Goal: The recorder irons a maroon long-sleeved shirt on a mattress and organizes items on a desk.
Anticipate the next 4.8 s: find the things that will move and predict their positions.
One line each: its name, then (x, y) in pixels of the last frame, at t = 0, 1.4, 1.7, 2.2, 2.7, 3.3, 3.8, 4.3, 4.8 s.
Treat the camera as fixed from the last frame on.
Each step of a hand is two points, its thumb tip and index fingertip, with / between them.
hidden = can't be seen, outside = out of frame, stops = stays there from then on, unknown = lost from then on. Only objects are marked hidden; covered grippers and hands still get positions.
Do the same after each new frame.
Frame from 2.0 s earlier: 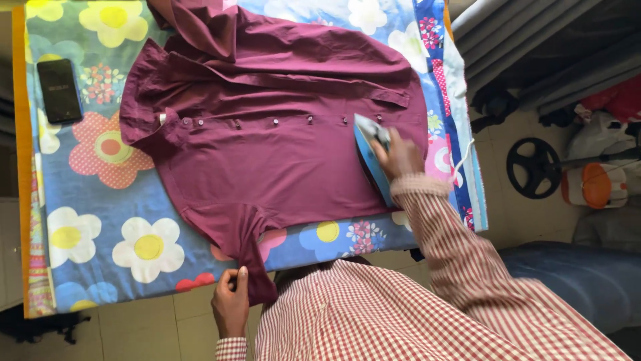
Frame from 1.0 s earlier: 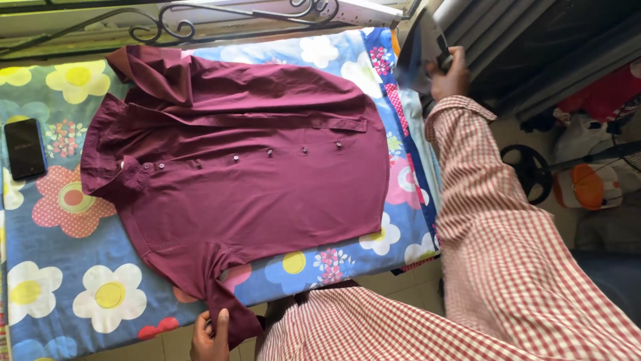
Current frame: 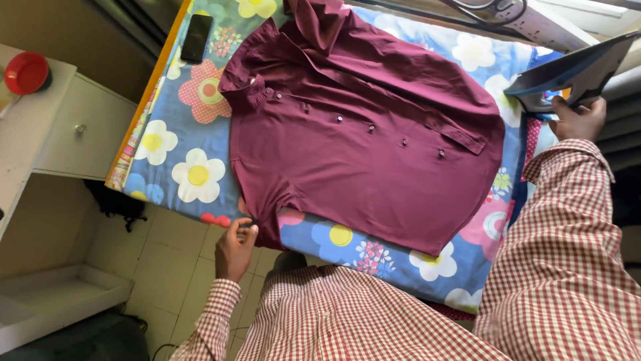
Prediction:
maroon long-sleeved shirt: (351, 125) (355, 102) (354, 65) (358, 72) (343, 78) (342, 87) (346, 86) (350, 85) (340, 83)
left hand: (255, 226)/(249, 221) (241, 76)/(246, 81) (249, 9)/(257, 9) (259, 82)/(246, 78) (276, 153)/(274, 157) (271, 190)/(270, 195) (268, 206)/(265, 205) (311, 198)/(306, 174) (263, 130)/(251, 124)
right hand: (554, 100)/(580, 92) (504, 154)/(508, 160) (525, 98)/(525, 101) (334, 177)/(336, 176) (288, 201)/(291, 195) (313, 230)/(315, 233) (324, 239)/(330, 239) (329, 127)/(334, 132) (323, 131)/(339, 133)

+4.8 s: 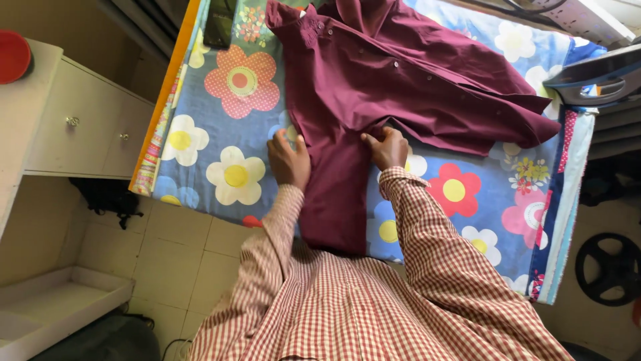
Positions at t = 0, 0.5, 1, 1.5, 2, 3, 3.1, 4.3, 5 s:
maroon long-sleeved shirt: (381, 85) (376, 81) (374, 75) (375, 62) (372, 58) (372, 61) (374, 63) (389, 85) (375, 75)
left hand: (301, 137)/(288, 131) (287, 99)/(285, 101) (276, 76)/(275, 86) (289, 35)/(289, 36) (286, 57)/(271, 47) (305, 117)/(305, 90) (305, 125)/(303, 95) (299, 164)/(295, 166) (295, 139)/(289, 150)
right hand: (361, 136)/(376, 137) (356, 135)/(363, 135) (358, 122)/(369, 117) (357, 85)/(371, 81) (355, 90)/(366, 86) (330, 164)/(342, 136) (335, 176)/(345, 149) (362, 200)/(369, 200) (327, 157)/(335, 127)

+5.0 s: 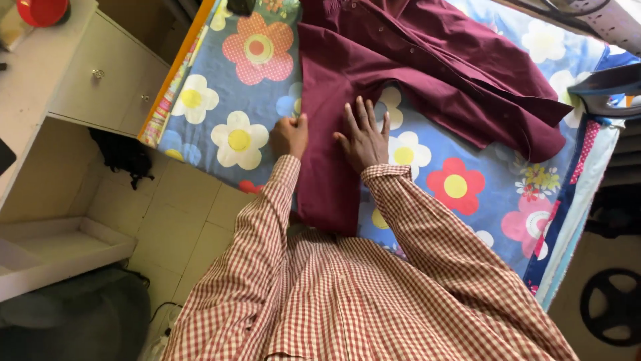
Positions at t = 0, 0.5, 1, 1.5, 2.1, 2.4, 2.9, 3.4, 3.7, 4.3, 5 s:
maroon long-sleeved shirt: (396, 62) (395, 67) (395, 63) (395, 65) (393, 63) (396, 66) (396, 66) (400, 68) (398, 71) stops
left hand: (306, 118)/(299, 129) (308, 87)/(302, 103) (308, 85)/(305, 88) (300, 89)/(300, 87) (300, 70)/(300, 79) (306, 73)/(300, 77) (310, 66)/(301, 80) (309, 79)/(308, 101) (306, 103)/(304, 109) (303, 101)/(301, 112) (301, 101)/(295, 104)
right hand: (335, 139)/(347, 109) (332, 133)/(347, 101) (332, 134)/(349, 101) (332, 135)/(348, 103) (333, 137)/(347, 106) (373, 96)/(388, 100) (371, 100)/(381, 106) (376, 105)/(379, 111) (374, 117)/(380, 121) (377, 120)/(383, 127) (374, 122)/(382, 127)

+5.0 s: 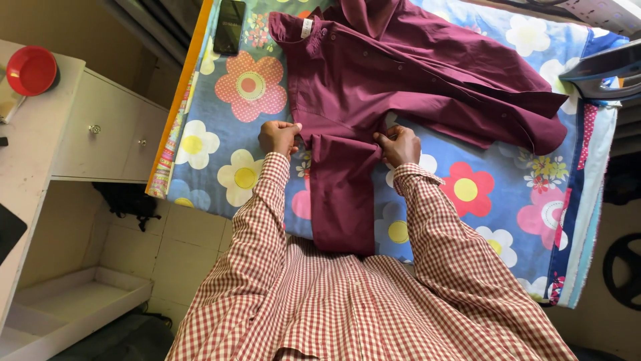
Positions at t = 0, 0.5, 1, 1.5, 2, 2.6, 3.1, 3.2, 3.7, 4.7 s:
maroon long-sleeved shirt: (391, 82) (396, 84) (393, 84) (392, 91) (390, 99) (388, 82) (383, 87) stops
blue and white iron: (605, 76) (605, 76) (605, 76) (605, 76) (605, 76) (605, 76) (605, 76) (605, 76) (605, 76) (417, 116)
left hand: (299, 123)/(294, 127) (306, 137)/(303, 112) (323, 205)/(310, 209) (326, 242)/(321, 247) (326, 228)/(319, 235) (309, 132)/(302, 106) (316, 149)/(307, 121) (312, 153)/(308, 123) (344, 199)/(325, 170) (294, 152)/(284, 135)
right hand: (375, 134)/(383, 138) (380, 134)/(388, 138) (372, 198)/(380, 199) (378, 239)/(386, 225) (382, 234)/(393, 214) (319, 204)/(324, 172) (338, 170)/(347, 141) (337, 170)/(346, 140) (550, 129)/(589, 135) unknown

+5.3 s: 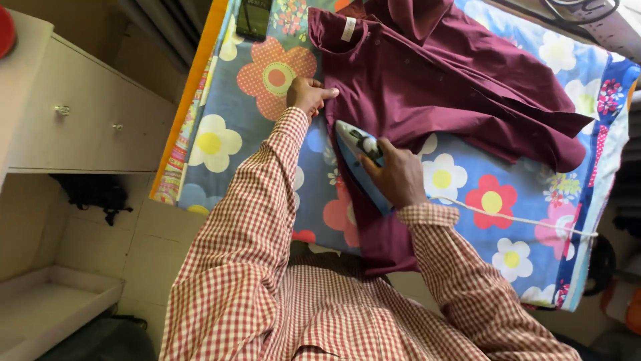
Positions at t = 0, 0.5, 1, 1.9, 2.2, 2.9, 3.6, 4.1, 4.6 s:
maroon long-sleeved shirt: (426, 95) (424, 98) (422, 99) (422, 110) (422, 110) (456, 124) (445, 127) (434, 129) (434, 138)
blue and white iron: (365, 165) (354, 153) (358, 162) (392, 186) (428, 202) (372, 154) (396, 204) (394, 224) (384, 229)
left hand: (337, 92)/(324, 98) (324, 76)/(322, 90) (326, 81)/(321, 87) (357, 177)/(354, 143) (357, 178)/(354, 143) (383, 241)/(364, 228) (377, 246)/(371, 251) (375, 245)/(368, 251) (373, 252)/(369, 258)
right hand: (360, 158)/(377, 150) (349, 148)/(366, 139) (354, 150)/(372, 145) (392, 180)/(413, 175) (427, 196)/(446, 182) (367, 149)/(384, 139) (392, 205)/(403, 188) (393, 228)/(399, 207) (385, 230)/(390, 210)

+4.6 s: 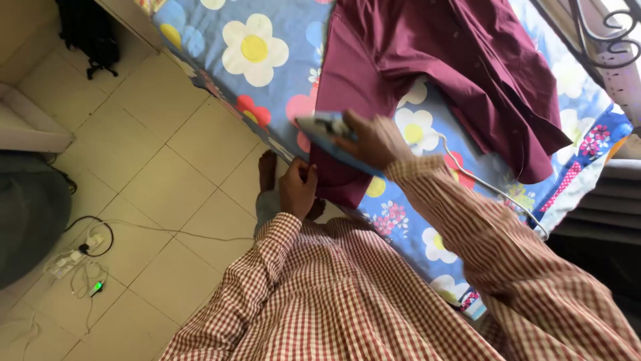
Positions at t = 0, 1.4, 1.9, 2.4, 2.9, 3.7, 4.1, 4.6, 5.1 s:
maroon long-sleeved shirt: (426, 55) (460, 59) stops
blue and white iron: (335, 137) (389, 166) (396, 151) (370, 90) (351, 69) (355, 123) (359, 77) (355, 67) (378, 166)
left hand: (315, 164)/(309, 171) (352, 121)/(357, 88) (371, 98)/(373, 56) (332, 122)/(314, 85) (326, 123)/(314, 100) (303, 112)/(302, 96) (302, 105)/(302, 90) (303, 100)/(303, 88) (372, 102)/(373, 68)
right hand: (336, 138)/(350, 120) (385, 152)/(408, 154) (400, 139)/(422, 142) (367, 81)/(392, 75) (346, 52)/(371, 44) (351, 114)/(372, 112) (359, 69)/(381, 68) (357, 57)/(379, 51) (380, 155)/(401, 157)

